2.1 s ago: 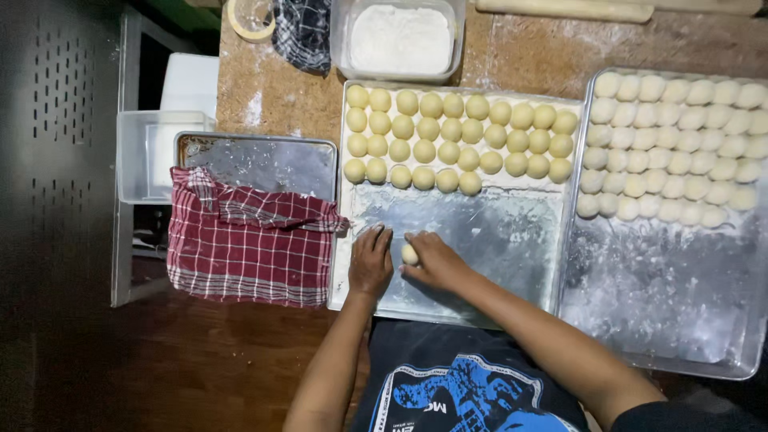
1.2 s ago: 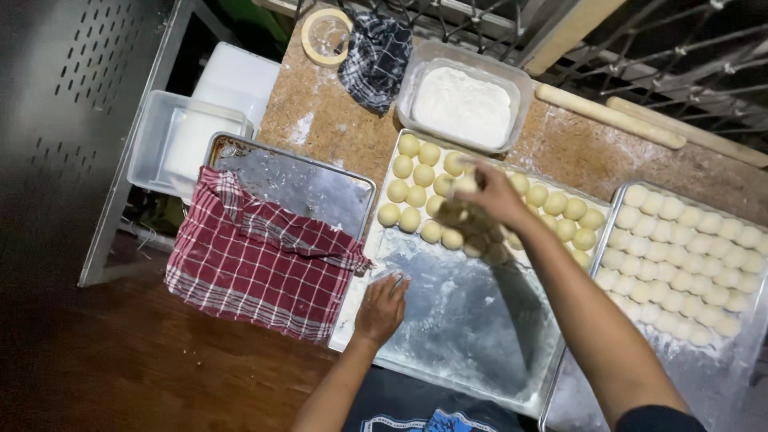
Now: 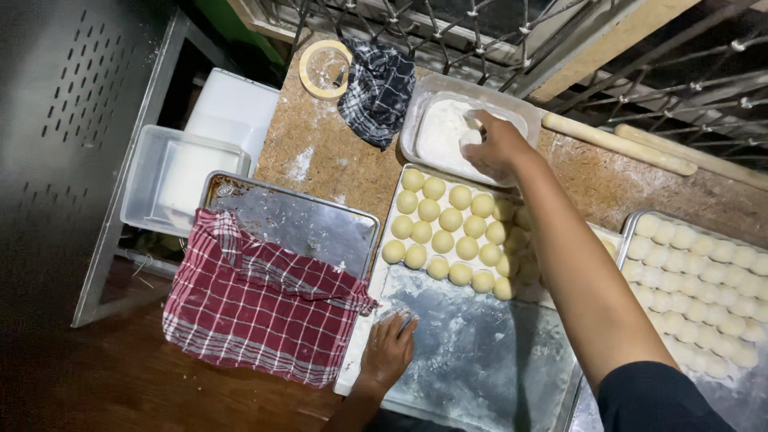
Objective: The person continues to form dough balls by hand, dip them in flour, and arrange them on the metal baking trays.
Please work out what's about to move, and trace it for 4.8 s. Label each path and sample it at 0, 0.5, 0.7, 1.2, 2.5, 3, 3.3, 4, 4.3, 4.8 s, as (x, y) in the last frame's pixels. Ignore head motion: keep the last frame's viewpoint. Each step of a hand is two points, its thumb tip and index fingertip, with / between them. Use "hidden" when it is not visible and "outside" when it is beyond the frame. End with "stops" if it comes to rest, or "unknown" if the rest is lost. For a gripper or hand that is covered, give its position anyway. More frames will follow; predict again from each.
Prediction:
dough ball: (473, 134) (545, 201) (654, 324) (738, 392) hidden hidden hidden hidden hidden hidden
red checkered cloth: (266, 300) (266, 300) (266, 300) (266, 300) (282, 293) (278, 301) (272, 309) (257, 311) stops
dough ball: hidden hidden hidden hidden hidden hidden (203, 242) (218, 240) (207, 228) (264, 256)
dough ball: hidden hidden hidden hidden hidden (232, 247) (232, 247) (243, 243) (232, 227) (376, 310)
left hand: (410, 337)/(415, 320) (406, 330)/(411, 317) (417, 330)/(423, 317) (425, 333)/(429, 323) (249, 271)/(260, 245) (193, 266)/(191, 263) (189, 302)/(182, 293) (217, 255)/(218, 230) (215, 239)/(210, 226) (260, 273)/(260, 248)
right hand: (465, 152)/(470, 115) (550, 202)/(545, 184) (647, 325)/(657, 311) (718, 397)/(758, 410) (397, 307)/(395, 287) (356, 321)/(354, 309) (332, 346)/(337, 334) (239, 245)/(238, 238) (224, 233)/(235, 225) (385, 329)/(375, 288)

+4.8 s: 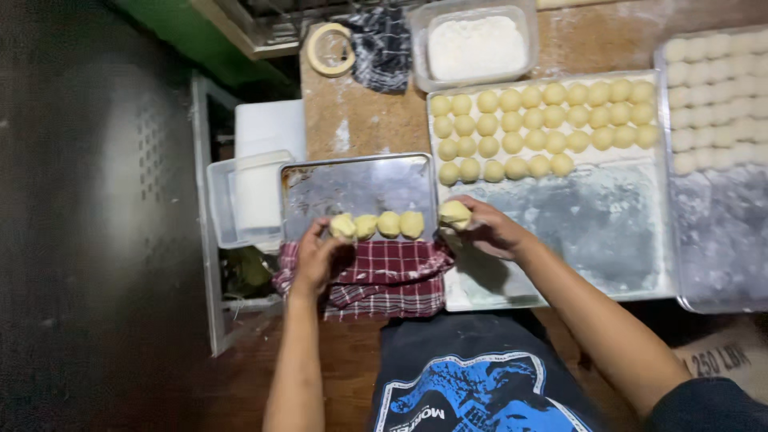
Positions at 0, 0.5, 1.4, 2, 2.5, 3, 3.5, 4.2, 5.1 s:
dough ball: (342, 226) (527, 243) (537, 246) (517, 229) (508, 252) (527, 260) (541, 250) (514, 268) (543, 234)
dough ball: (454, 214) (606, 247) (598, 244) (616, 225) (631, 236) (630, 251) (597, 250) (628, 255) (592, 231)
left hand: (345, 239)/(336, 221) (532, 274)/(542, 247) (565, 252)/(557, 228) (539, 226)/(535, 218) (530, 246)/(526, 242) (549, 256)/(547, 250) (565, 247)/(562, 244) (533, 263)/(531, 258) (565, 231)/(563, 224)
right hand: (467, 232)/(444, 206) (591, 252)/(596, 230) (563, 245)/(565, 239) (579, 227)/(581, 217) (599, 238)/(600, 234) (593, 250)/(594, 251) (563, 253)/(563, 250) (595, 253)/(598, 254) (556, 231)/(557, 226)

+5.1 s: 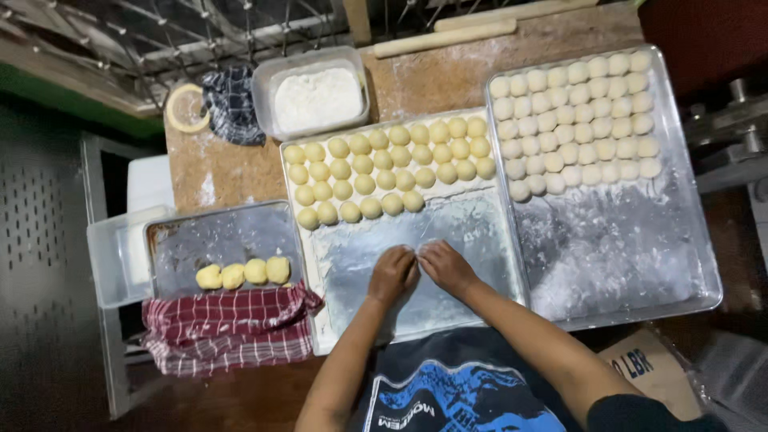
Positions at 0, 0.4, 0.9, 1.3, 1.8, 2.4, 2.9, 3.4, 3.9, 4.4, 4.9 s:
dough ball: (398, 265) (392, 257) (367, 281) (361, 281) (390, 282) (361, 288) (393, 266) (363, 284) (403, 277) (379, 265) (390, 275)
dough ball: (438, 259) (435, 253) (472, 256) (472, 262) (441, 271) (465, 265) (434, 259) (469, 264) (453, 260) stops
left hand: (417, 261)/(415, 254) (413, 253)/(411, 249) (385, 272)/(381, 276) (380, 272)/(376, 275) (411, 276)/(407, 277) (376, 281)/(374, 286) (415, 262)/(411, 261) (382, 274)/(379, 275) (425, 272)/(421, 271) (399, 256)/(396, 256) (398, 290)/(388, 265)
right hand: (415, 260)/(417, 255) (414, 254)/(416, 249) (451, 255)/(456, 254) (455, 263)/(460, 263) (423, 273)/(421, 267) (448, 275)/(448, 271) (412, 264)/(415, 260) (454, 264)/(454, 262) (442, 280)/(441, 258) (455, 288)/(460, 255) (450, 272)/(446, 257)

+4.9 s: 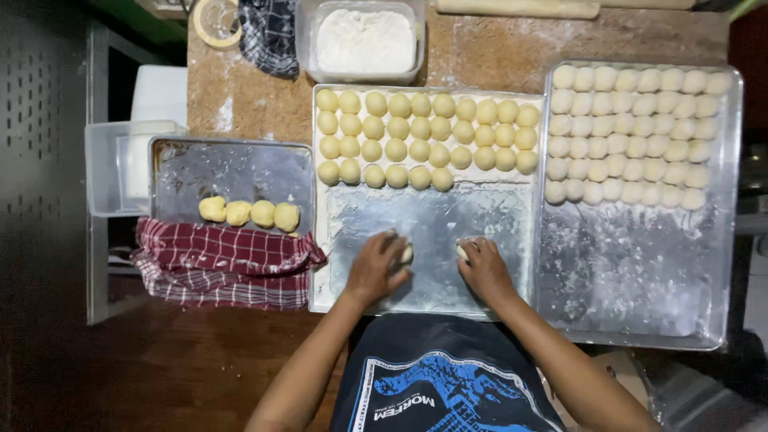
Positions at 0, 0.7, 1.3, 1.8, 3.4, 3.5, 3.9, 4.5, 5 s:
dough ball: (403, 252) (358, 54) hidden hidden (373, 234) (372, 232) (392, 209) (359, 64) (448, 228)
dough ball: (464, 251) (381, 54) (385, 65) (404, 69) hidden (412, 215) (449, 213) (396, 62) (501, 225)
left hand: (407, 269)/(403, 241) (368, 55)/(358, 51) (377, 84)/(368, 76) (378, 66)/(377, 59) (384, 235)/(380, 226) (385, 235)/(377, 222) (405, 213)/(397, 199) (371, 67)/(368, 54) (461, 230)/(458, 224)
right hand: (460, 260)/(460, 245) (374, 66)/(375, 45) (385, 81)/(384, 75) (403, 76)/(395, 67) unknown

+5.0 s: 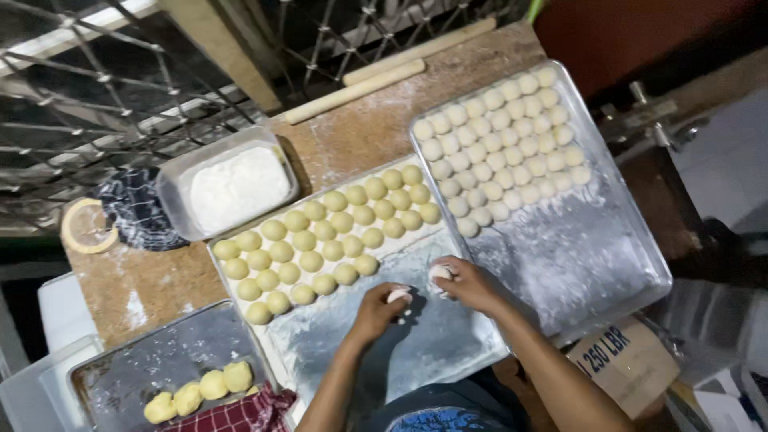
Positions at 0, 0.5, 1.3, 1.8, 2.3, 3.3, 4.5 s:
dough ball: (398, 298) (479, 240) (481, 252) stops
dough ball: (440, 276) (516, 240) (498, 242) stops
dough ball: (160, 408) (160, 408) (160, 408) (162, 408) (133, 409) (340, 339) (353, 374)
dough ball: (186, 400) (186, 400) (186, 400) (182, 402) (172, 375) (413, 316) (431, 336)
left hand: (409, 296)/(405, 288) (490, 259)/(494, 250) (341, 331)/(340, 327) (172, 421)/(162, 394) (136, 415)/(134, 406) (369, 336)/(355, 315) (370, 363)/(366, 354)
right hand: (433, 277)/(431, 260) (512, 248)/(517, 228) (483, 265)/(484, 254) (220, 391)/(207, 382) (174, 386)/(176, 370) (397, 313)/(391, 299) (415, 338)/(413, 333)

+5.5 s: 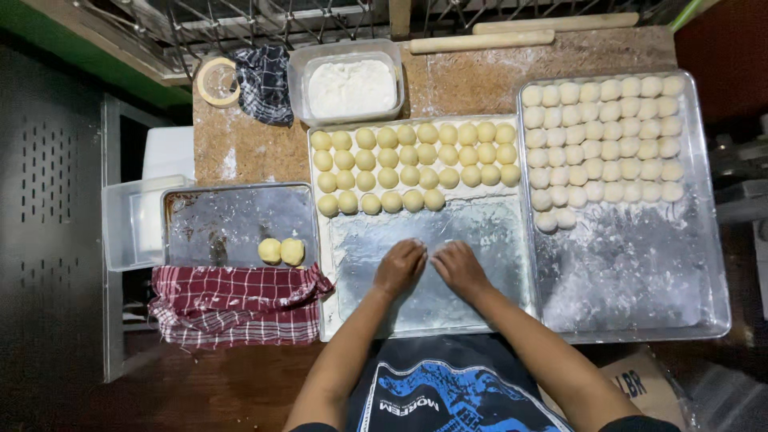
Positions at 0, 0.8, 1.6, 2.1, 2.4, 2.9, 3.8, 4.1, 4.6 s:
dough ball: (406, 258) (406, 272) (405, 264) (387, 254) (398, 257) (371, 273) (407, 273) (399, 275) (381, 257)
dough ball: (452, 260) (458, 274) (448, 270) (463, 253) (452, 257) (486, 265) (451, 270) (463, 269) (469, 252)
left hand: (425, 256)/(423, 253) (422, 268)/(420, 263) (426, 267)/(421, 264) (410, 249)/(407, 249) (417, 254)/(413, 253) (397, 260)/(391, 263) (425, 265)/(421, 266) (418, 270)/(414, 270) (408, 257)/(405, 257)
right hand: (433, 262)/(438, 258) (438, 271)/(447, 273) (429, 273)/(434, 272) (439, 251)/(444, 247) (436, 256)/(438, 252) (460, 256)/(460, 254) (436, 261)/(437, 258) (444, 268)/(447, 265) (447, 258)/(448, 258)

